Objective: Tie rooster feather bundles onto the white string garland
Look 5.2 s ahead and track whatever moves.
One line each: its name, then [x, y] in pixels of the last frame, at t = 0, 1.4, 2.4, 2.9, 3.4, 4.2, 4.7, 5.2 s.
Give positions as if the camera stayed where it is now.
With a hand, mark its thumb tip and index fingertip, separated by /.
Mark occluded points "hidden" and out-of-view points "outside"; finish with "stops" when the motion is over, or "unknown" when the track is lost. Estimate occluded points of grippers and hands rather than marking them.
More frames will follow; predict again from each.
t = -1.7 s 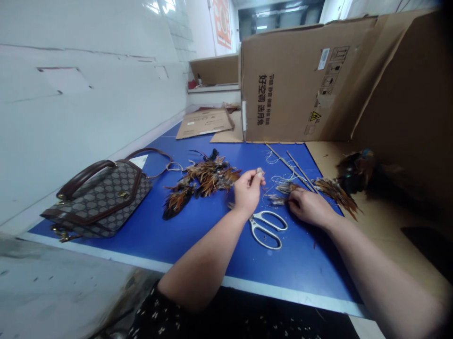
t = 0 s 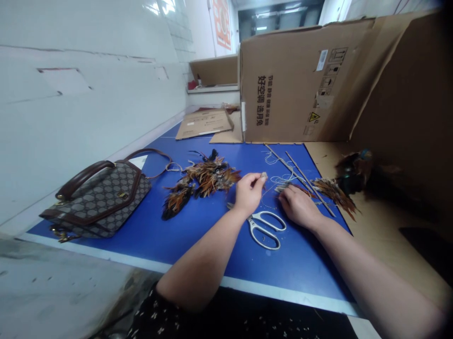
white string: [270, 183] [280, 189] [279, 185] [281, 186] [279, 185] [277, 184] [271, 184] [277, 185]
orange-brown feather bundle: [287, 193] [279, 198] [281, 197] [281, 207] [279, 199] [271, 193] [263, 191] [270, 194]
left hand: [266, 178]/[267, 180] [286, 194]/[281, 198] [283, 189]/[282, 193] [285, 193]/[288, 193] [282, 191]/[284, 190] [279, 187]/[278, 191] [269, 177]/[267, 181] [278, 187]/[276, 190]
right hand: [282, 197]/[282, 200] [286, 194]/[278, 187] [287, 194]/[280, 180] [282, 197]/[277, 204] [281, 196]/[277, 199] [288, 190]/[289, 192] [282, 195]/[281, 196] [287, 196]/[285, 184]

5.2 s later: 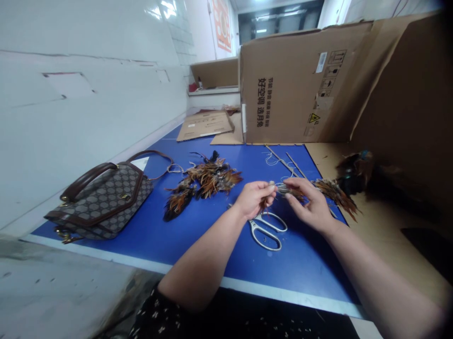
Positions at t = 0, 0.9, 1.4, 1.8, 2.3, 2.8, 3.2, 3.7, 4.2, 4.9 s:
white string: [277, 186] [283, 194] [281, 188] [281, 189] [288, 190] [284, 189] [281, 188] [280, 187] [279, 187] [286, 190]
orange-brown feather bundle: [270, 195] [276, 207] [276, 199] [276, 198] [283, 203] [273, 207] [273, 207] [273, 209] [273, 207] [279, 202]
left hand: [278, 188]/[276, 191] [282, 210]/[276, 216] [281, 190]/[278, 197] [278, 191]/[277, 192] [288, 205]/[286, 206] [284, 194]/[282, 196] [283, 188]/[279, 192] [282, 186]/[277, 190] [280, 185]/[275, 189] [286, 194]/[280, 194]
right hand: [287, 197]/[285, 185] [281, 204]/[281, 207] [281, 200]/[280, 204] [281, 203]/[280, 207] [287, 197]/[289, 204] [284, 202]/[283, 207] [282, 204]/[279, 207] [286, 202]/[285, 206] [283, 202]/[282, 207] [284, 197]/[285, 203]

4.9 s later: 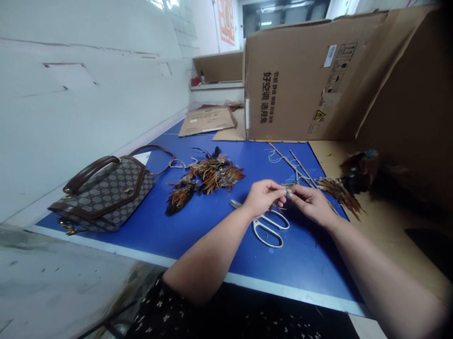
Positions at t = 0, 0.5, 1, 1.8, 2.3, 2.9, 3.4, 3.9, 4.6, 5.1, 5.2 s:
right hand: [288, 195]/[288, 201] [284, 202]/[286, 209] [288, 196]/[288, 201] [286, 191]/[285, 195] [283, 195]/[283, 197] [286, 195]/[289, 202] [290, 192]/[293, 201] [285, 189]/[284, 189] stops

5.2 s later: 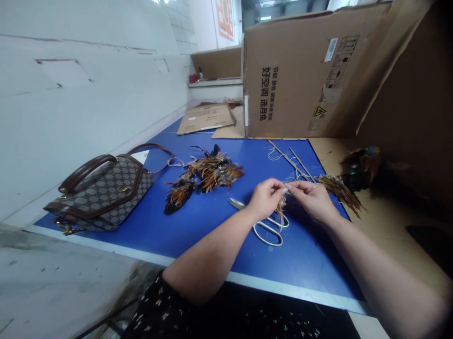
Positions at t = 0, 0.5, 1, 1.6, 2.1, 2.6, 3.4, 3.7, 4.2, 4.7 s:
white string: [287, 185] [286, 184] [288, 187] [290, 193] [287, 195] [295, 185] [298, 175] [299, 177] [295, 180] [293, 181]
orange-brown feather bundle: [281, 205] [281, 204] [286, 204] [285, 208] [286, 213] [266, 214] [232, 180] [277, 200] [277, 203] [278, 205]
left hand: [290, 189]/[283, 190] [284, 186]/[283, 188] [286, 189]/[285, 190] [286, 197]/[282, 194] [288, 206]/[284, 206] [279, 202]/[276, 199] [248, 170]/[245, 170] [280, 187]/[274, 186] [282, 187]/[276, 186] [283, 191]/[275, 189]
right hand: [287, 187]/[285, 189] [287, 185]/[286, 190] [286, 189]/[286, 194] [294, 196]/[297, 200] [287, 197]/[285, 199] [313, 175]/[311, 177] [358, 165]/[356, 163] [294, 184]/[294, 188] [283, 196]/[284, 196] [283, 194]/[284, 198]

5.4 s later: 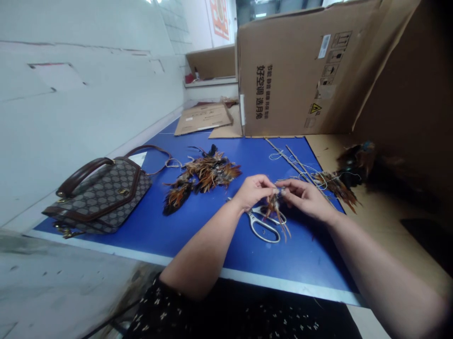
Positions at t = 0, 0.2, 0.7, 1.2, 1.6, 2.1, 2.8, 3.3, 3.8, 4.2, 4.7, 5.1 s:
orange-brown feather bundle: [274, 205] [274, 215] [275, 206] [276, 204] [277, 205] [276, 204] [273, 203] [273, 204] [275, 208] [278, 205] [278, 201] [278, 200]
left hand: [281, 193]/[273, 190] [284, 202]/[277, 198] [281, 193]/[274, 191] [284, 188]/[276, 188] [286, 185]/[277, 186] [286, 185]/[278, 185] [286, 184]/[277, 184] [289, 188]/[280, 188] [295, 192]/[289, 193] [286, 185]/[281, 185] [282, 184]/[281, 184] [282, 185]/[282, 186]
right hand: [281, 194]/[277, 188] [285, 186]/[283, 187] [281, 192]/[285, 192] [282, 186]/[285, 185] [283, 185]/[286, 184] [292, 185]/[289, 177] [287, 186]/[291, 191] [292, 190]/[294, 193] [288, 182]/[288, 178] [287, 183]/[287, 184] [285, 185]/[287, 185] [284, 188]/[283, 186]

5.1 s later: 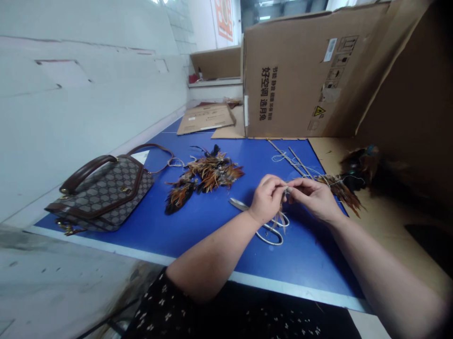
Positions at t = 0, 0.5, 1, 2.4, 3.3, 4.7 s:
orange-brown feather bundle: [282, 202] [286, 205] [278, 204] [270, 203] [267, 205] [268, 210]
dark brown feather bundle: hidden hidden [289, 189] [287, 190] [290, 190] [277, 207]
left hand: [286, 187]/[286, 188] [288, 187]/[283, 188] [285, 183]/[277, 185] [284, 183]/[276, 185] [284, 193]/[281, 190] [284, 195]/[281, 192]
right hand: [289, 190]/[287, 188] [290, 191]/[290, 191] [292, 193]/[293, 194] [290, 192]/[293, 198] [291, 188]/[294, 193] [284, 193]/[282, 192]

